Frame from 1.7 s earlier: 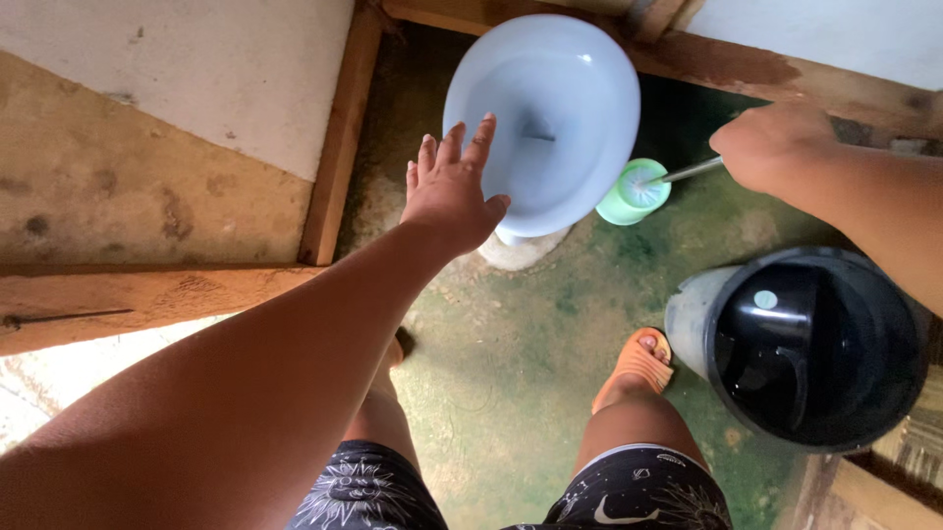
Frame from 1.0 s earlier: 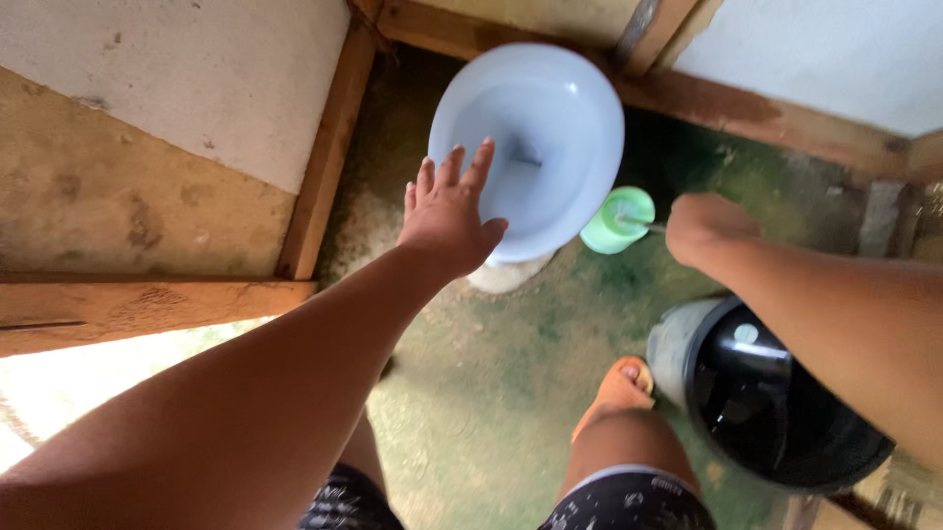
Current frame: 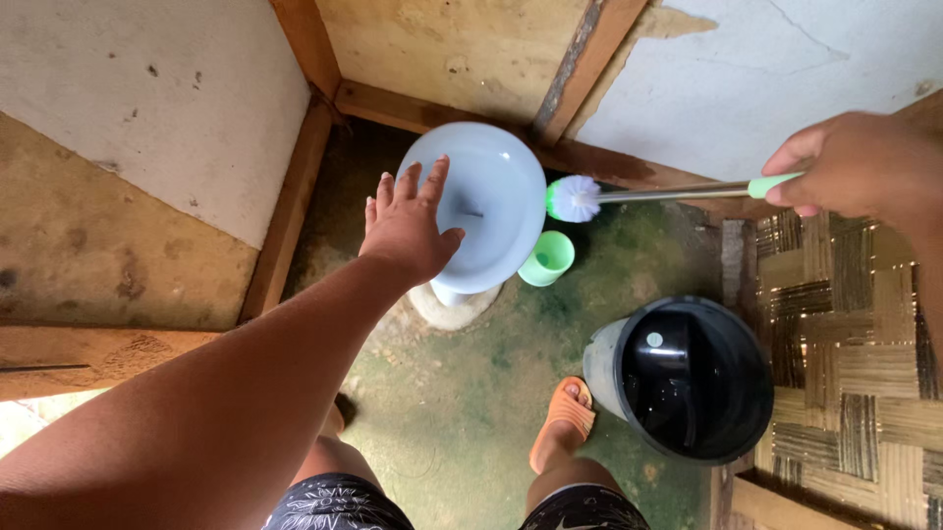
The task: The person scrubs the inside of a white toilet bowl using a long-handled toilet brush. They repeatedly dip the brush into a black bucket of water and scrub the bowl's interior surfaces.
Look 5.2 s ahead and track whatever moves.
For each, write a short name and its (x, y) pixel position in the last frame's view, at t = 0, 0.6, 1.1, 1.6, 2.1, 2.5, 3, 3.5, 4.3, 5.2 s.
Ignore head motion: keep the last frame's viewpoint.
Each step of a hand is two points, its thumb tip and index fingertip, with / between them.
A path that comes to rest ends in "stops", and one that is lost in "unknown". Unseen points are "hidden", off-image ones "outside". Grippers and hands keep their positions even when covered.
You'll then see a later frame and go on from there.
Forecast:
long-handled toilet brush: (663, 194) (512, 220) (494, 240) (494, 242) (509, 229) (512, 237) (525, 218) (516, 195) (495, 195) (510, 175)
left hand: (458, 235)/(441, 154) (433, 237)/(409, 162) (426, 244)/(403, 169) (439, 238)/(416, 163) (439, 233)/(414, 161) (444, 232)/(425, 158) (449, 223)/(427, 155) (437, 232)/(419, 163) (427, 247)/(410, 179) (417, 246)/(401, 177)
right hand: (767, 201)/(766, 185) (575, 242)/(569, 234) (565, 291)/(559, 268) (558, 309)/(556, 283) (558, 271)/(548, 246) (577, 264)/(565, 252) (588, 249)/(574, 235) (570, 208)/(568, 203) (514, 210)/(518, 210) (547, 183)/(552, 184)

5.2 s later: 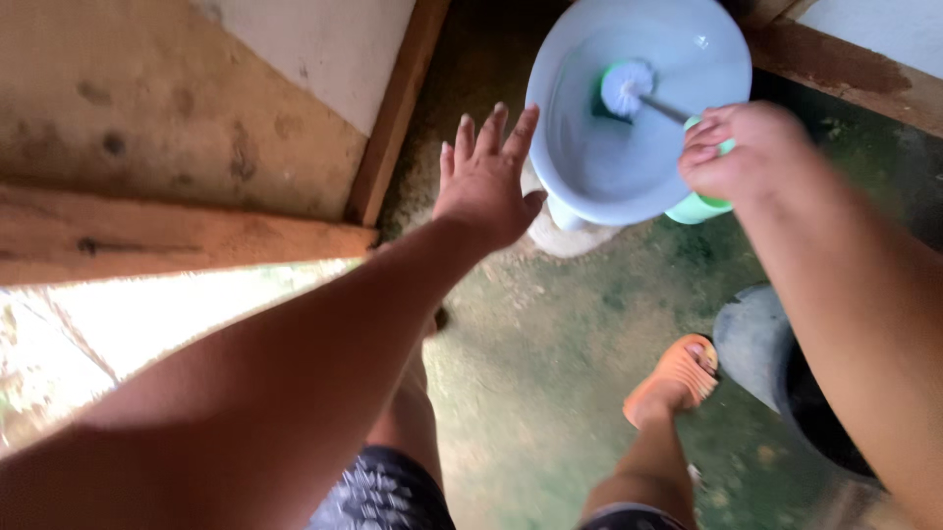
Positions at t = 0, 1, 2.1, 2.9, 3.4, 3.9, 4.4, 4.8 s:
long-handled toilet brush: (660, 107) (662, 91) (650, 104) (641, 89) (636, 103) (629, 104) (606, 104) (627, 110)
left hand: (537, 195)/(532, 100) (532, 201)/(519, 114) (533, 206)/(522, 120) (526, 201)/(515, 113) (526, 201)/(514, 119) (525, 205)/(514, 124) (524, 194)/(511, 113) (519, 214)/(495, 131)
right hand: (709, 124)/(720, 126) (726, 79)/(724, 77) (732, 105)/(702, 93) (696, 105)/(677, 98) (682, 128)/(669, 124) (662, 105)/(649, 109) (632, 131)/(623, 132) (627, 134)/(621, 133)

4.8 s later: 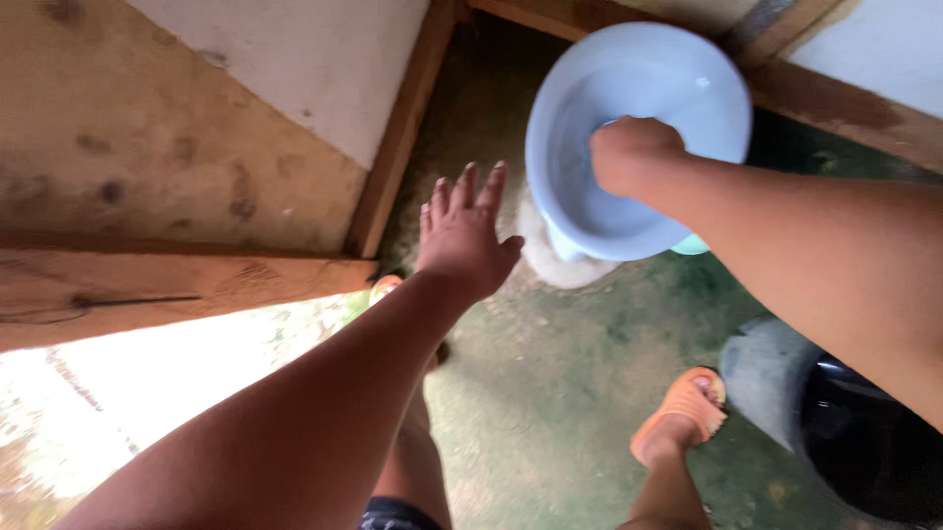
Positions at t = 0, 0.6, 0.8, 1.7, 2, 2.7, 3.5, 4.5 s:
long-handled toilet brush: (631, 139) (660, 149) (673, 128) (620, 159) (642, 170) (663, 151) (628, 145) (664, 123)
left hand: (520, 239)/(499, 157) (521, 263)/(507, 178) (526, 236)/(511, 153) (520, 239)/(507, 159) (517, 249)/(503, 170) (519, 245)/(507, 165) (531, 222)/(519, 135) (515, 233)/(507, 153)
right hand: (630, 162)/(624, 161) (751, 133)/(714, 123) (784, 121)/(740, 104) (605, 214)/(607, 204) (663, 235)/(671, 219) (719, 168)/(712, 158) (623, 135)/(618, 142) (677, 98)/(678, 99)

